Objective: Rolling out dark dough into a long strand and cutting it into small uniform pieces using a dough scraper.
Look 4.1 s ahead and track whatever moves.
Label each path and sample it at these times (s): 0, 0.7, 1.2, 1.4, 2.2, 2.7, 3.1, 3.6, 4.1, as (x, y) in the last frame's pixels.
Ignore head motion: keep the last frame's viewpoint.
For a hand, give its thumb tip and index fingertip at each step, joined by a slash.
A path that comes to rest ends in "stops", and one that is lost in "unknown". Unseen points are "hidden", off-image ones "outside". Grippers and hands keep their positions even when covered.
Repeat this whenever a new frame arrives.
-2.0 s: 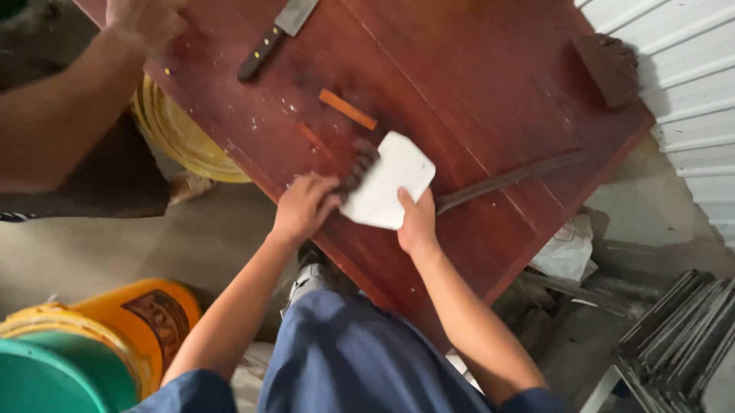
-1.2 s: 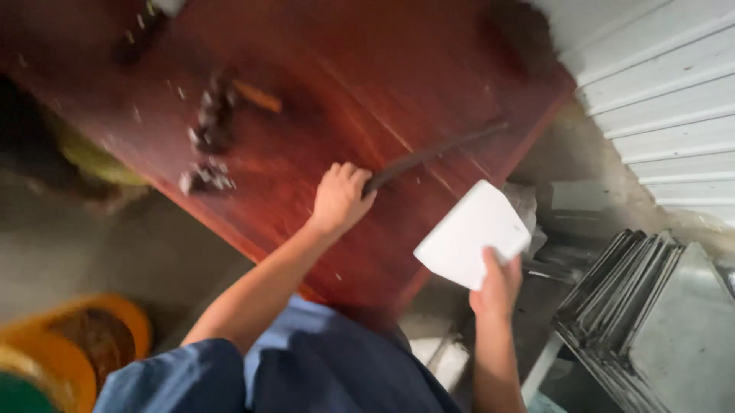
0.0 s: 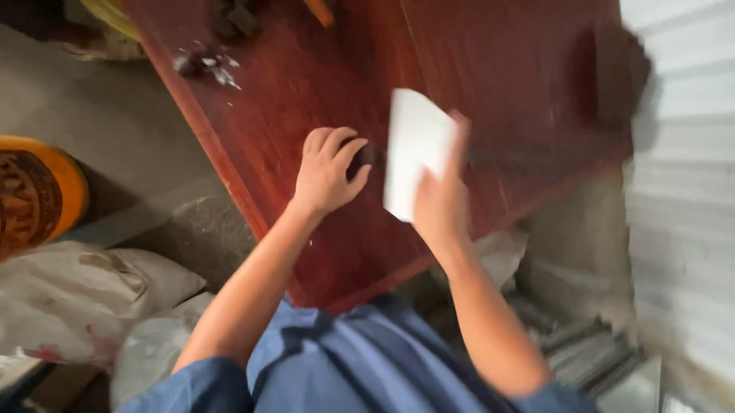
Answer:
white plastic dough scraper: (417, 153) (406, 150) (425, 154) (417, 152) (450, 141) (451, 149) (484, 167) (459, 153) (481, 159)
long dark dough strand: (473, 157) (471, 156) (475, 157) (473, 162) (500, 156) (498, 154) (449, 161) (503, 165) (519, 161)
left hand: (366, 166)/(363, 141) (381, 172)/(381, 150) (391, 177)/(390, 147) (389, 174)/(387, 153) (394, 160)/(397, 135) (412, 166)/(414, 140) (406, 160)/(423, 119) (423, 172)/(424, 149) (434, 177)/(437, 146)
right hand: (424, 168)/(461, 112) (419, 164)/(435, 112) (435, 177)/(458, 127) (425, 164)/(441, 115) (459, 167)/(494, 117) (457, 170)/(489, 123) (493, 193)/(534, 150) (468, 167)/(494, 117) (486, 179)/(520, 133)

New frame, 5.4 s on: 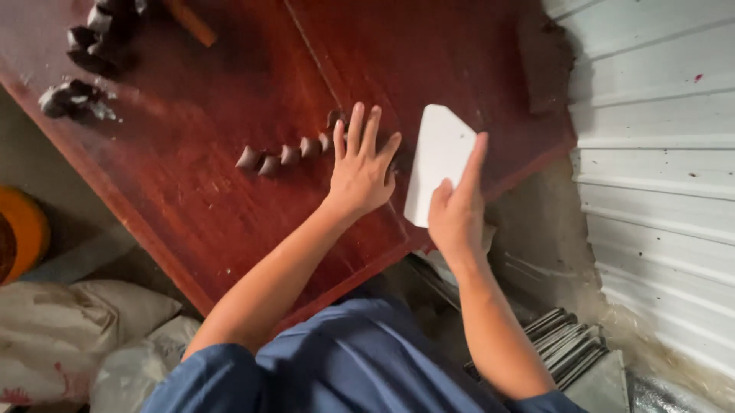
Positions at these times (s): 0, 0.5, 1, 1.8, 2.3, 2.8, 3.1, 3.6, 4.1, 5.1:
white plastic dough scraper: (440, 163) (424, 154) (442, 167) (459, 163) (463, 156) (376, 158) (278, 108) (202, 75) (297, 76) (356, 240)
long dark dough strand: (404, 161) (467, 162) (412, 165) (419, 161) (439, 158) (458, 155) (458, 155) (458, 155) (458, 155) (302, 216)
bunch of cut dark dough pieces: (293, 153) (293, 153) (293, 153) (293, 153) (293, 153) (326, 139) (256, 95) (175, 56) (163, 64) (163, 64)
left hand: (386, 175)/(396, 135) (392, 170)/(391, 145) (407, 184)/(408, 151) (417, 177)/(419, 149) (404, 177)/(414, 152) (279, 200)/(257, 141) (230, 150)/(220, 112) (32, 64)/outside (169, 164)/(159, 135) (264, 270)/(252, 221)
right hand: (447, 184)/(482, 138) (432, 172)/(463, 120) (451, 186)/(480, 140) (467, 182)/(500, 137) (474, 177)/(512, 132) (386, 164)/(413, 141) (286, 114)/(306, 90) (215, 103)/(237, 82) (322, 107)/(338, 74) (360, 270)/(388, 231)

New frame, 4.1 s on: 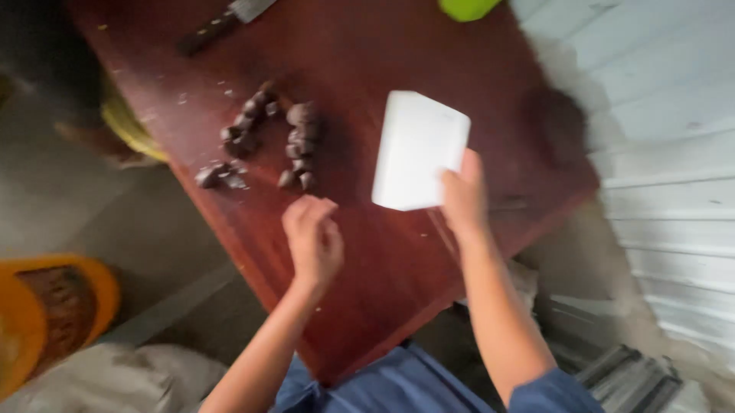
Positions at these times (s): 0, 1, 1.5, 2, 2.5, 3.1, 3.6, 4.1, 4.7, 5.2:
white plastic dough scraper: (419, 150) (463, 262) (397, 267) (429, 255) (405, 257) (433, 270) (422, 260) (444, 265) (470, 251) (442, 261)
long dark dough strand: (508, 203) (387, 259) (368, 272) (382, 272) (385, 271) (399, 274) (401, 272) (411, 279) (422, 275) (420, 277)
left hand: (331, 222)/(335, 201) (383, 308)/(379, 266) (373, 298)/(369, 275) (362, 296)/(358, 272) (386, 294)/(381, 272) (384, 286)/(376, 272) (402, 292)/(398, 267) (404, 300)/(402, 265) (403, 286)/(400, 265) (419, 290)/(413, 265)
right hand: (441, 173)/(451, 148) (483, 307)/(505, 273) (412, 307)/(419, 270) (441, 301)/(456, 264) (418, 298)/(424, 264) (443, 314)/(459, 277) (435, 302)/(445, 266) (457, 307)/(474, 269) (483, 298)/(512, 263) (457, 301)/(470, 262)

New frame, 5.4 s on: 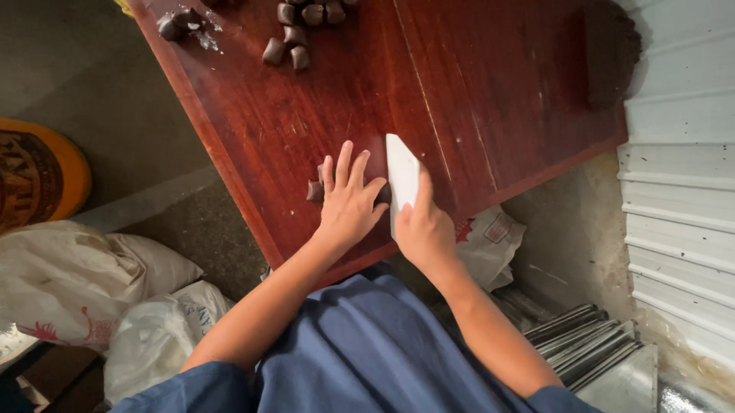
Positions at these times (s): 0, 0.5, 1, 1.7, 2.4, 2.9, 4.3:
white plastic dough scraper: (402, 178) (487, 124) stops
small handful of dark dough pieces: (317, 187) (317, 187) (357, 169) (336, 207) (328, 182) outside outside
left hand: (382, 208)/(379, 181) (301, 198)/(295, 170) (284, 212)/(275, 186) (321, 208)/(297, 175) (313, 200)/(306, 172) outside (253, 115)/(254, 102)
right hand: (411, 208)/(421, 172) (473, 152)/(495, 117) (398, 184)/(396, 181) (467, 131)/(469, 119) (358, 214)/(361, 173) (345, 179)/(346, 179) (300, 61)/(291, 61)

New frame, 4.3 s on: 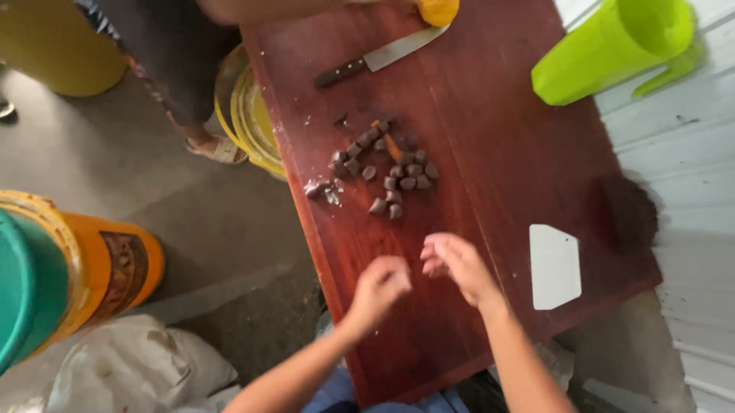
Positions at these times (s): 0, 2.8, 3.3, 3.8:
left hand: (404, 281)/(405, 270) (430, 293)/(435, 280) (430, 289)/(435, 276) (441, 293)/(443, 285)

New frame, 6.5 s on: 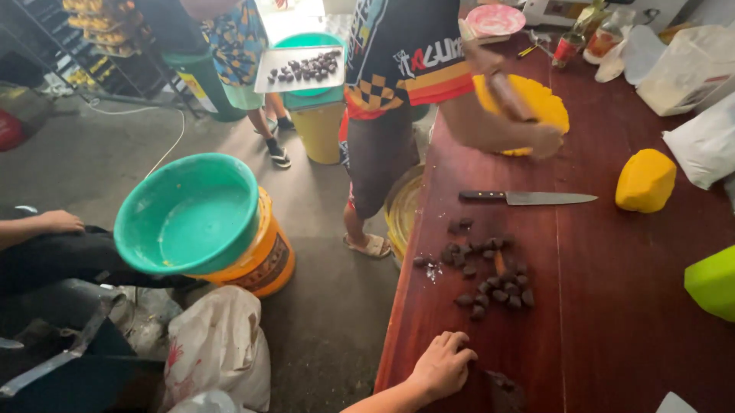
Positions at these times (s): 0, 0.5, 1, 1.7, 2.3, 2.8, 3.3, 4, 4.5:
block of dark dough: (504, 391) (596, 383) (695, 375) stops
short thick portion of dark dough: hidden hidden (510, 376) (503, 380) (483, 387) (483, 374) (500, 392) (488, 394) (479, 395)
left hand: (465, 365)/(474, 357) (467, 358)/(474, 350) (478, 356)/(479, 357) (502, 358)/(509, 363) (489, 373)/(493, 362) (472, 346)/(475, 330) (487, 382)/(499, 358) (496, 327)/(489, 298) (418, 377)/(417, 339)

